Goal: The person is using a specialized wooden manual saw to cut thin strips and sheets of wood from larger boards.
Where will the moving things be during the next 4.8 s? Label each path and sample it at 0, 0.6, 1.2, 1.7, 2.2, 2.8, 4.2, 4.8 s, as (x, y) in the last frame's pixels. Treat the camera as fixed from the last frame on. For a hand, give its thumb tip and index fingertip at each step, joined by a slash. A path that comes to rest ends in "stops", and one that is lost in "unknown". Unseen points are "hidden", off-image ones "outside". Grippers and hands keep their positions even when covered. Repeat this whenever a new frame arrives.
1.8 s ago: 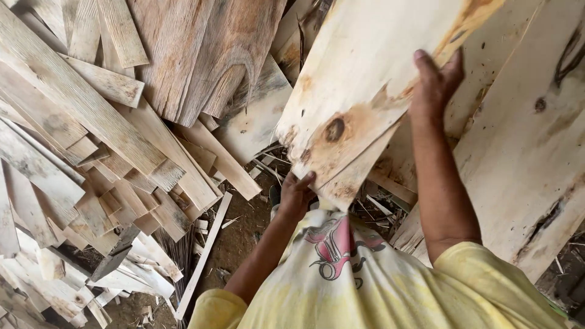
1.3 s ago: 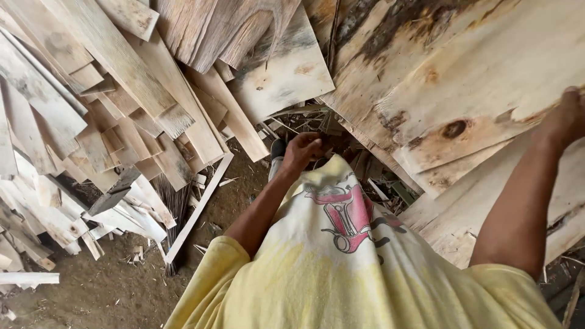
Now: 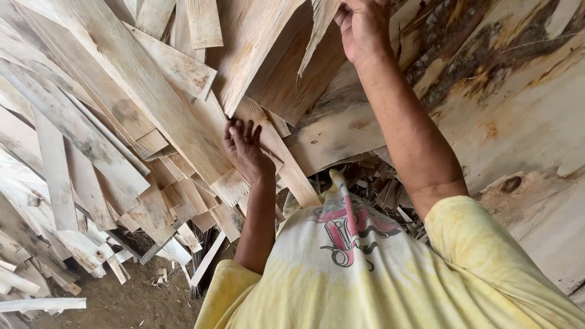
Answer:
reddish notched veneer sheets: (270, 46) (292, 7) outside (440, 66) (411, 80) (419, 81) (418, 92) (407, 98)
left hand: (230, 131)/(222, 122) (253, 120)/(259, 116) (284, 133)/(285, 122) (350, 171)/(355, 166) (328, 135)/(307, 124) (314, 124)/(302, 123) (317, 129)/(310, 119) (317, 125)/(319, 120)
right hand: outside (322, 72)/(329, 63) (394, 16)/(392, 13) (518, 123)/(524, 107) (470, 139)/(503, 127) (493, 134)/(511, 125) (499, 139)/(497, 126) (511, 122)/(496, 117)

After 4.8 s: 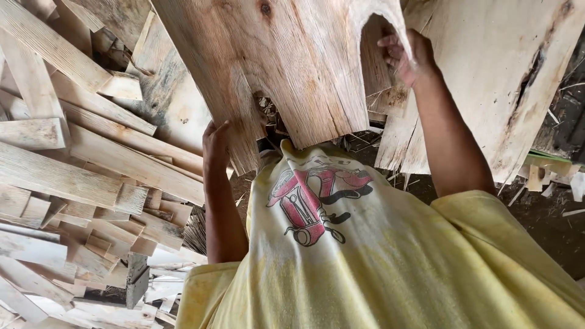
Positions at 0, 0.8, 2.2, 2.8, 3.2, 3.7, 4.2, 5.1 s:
reddish notched veneer sheets: (288, 50) (284, 58) (277, 51) (266, 167) (293, 250) outside outside hidden
left hand: (227, 120)/(229, 113) (226, 115)/(227, 109) (214, 116)/(210, 104) (233, 260)/(228, 256) outside outside outside (284, 196)/(274, 180)
right hand: (398, 24)/(384, 25) (372, 52)/(371, 24) (361, 71)/(375, 62) (349, 138)/(336, 120) (355, 191)/(340, 178) (310, 307)/(294, 300) outside (301, 188)/(294, 174)

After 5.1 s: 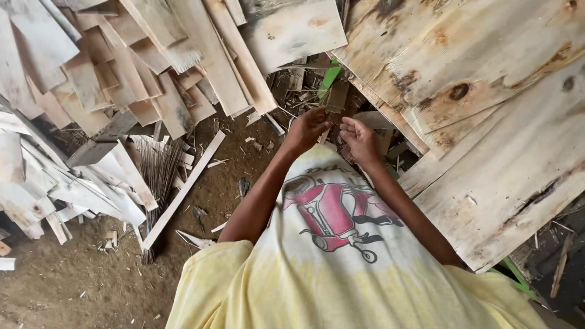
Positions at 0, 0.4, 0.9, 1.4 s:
whitish veneer sheet with gray stains: (292, 26) (292, 26) (305, 7) outside
left hand: (329, 125)/(325, 109) (300, 80)/(299, 81) (294, 68)/(303, 73) (288, 59)/(296, 69)
right hand: (340, 132)/(342, 118) (349, 77)/(359, 59) (341, 3)/(355, 0) outside

